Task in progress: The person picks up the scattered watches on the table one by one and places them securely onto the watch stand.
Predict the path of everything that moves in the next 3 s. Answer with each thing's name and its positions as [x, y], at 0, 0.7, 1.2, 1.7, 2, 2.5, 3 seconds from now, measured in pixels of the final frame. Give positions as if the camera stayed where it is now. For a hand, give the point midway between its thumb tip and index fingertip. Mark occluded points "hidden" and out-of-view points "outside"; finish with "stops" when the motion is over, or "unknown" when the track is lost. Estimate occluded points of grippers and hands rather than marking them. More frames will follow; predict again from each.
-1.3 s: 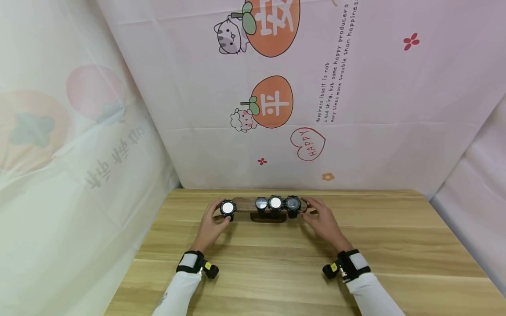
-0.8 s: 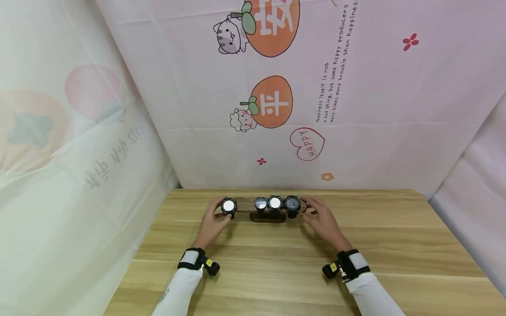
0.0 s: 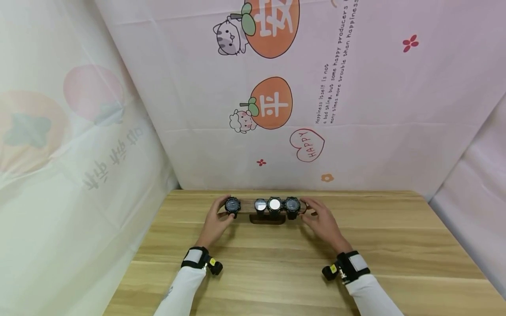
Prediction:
black digital watch: [232, 205] [235, 205] [238, 205] [239, 204] [239, 204] [244, 205] [246, 204]
left hand: [237, 204] [239, 205] [241, 204] [243, 204] [244, 205] [247, 205] [250, 204]

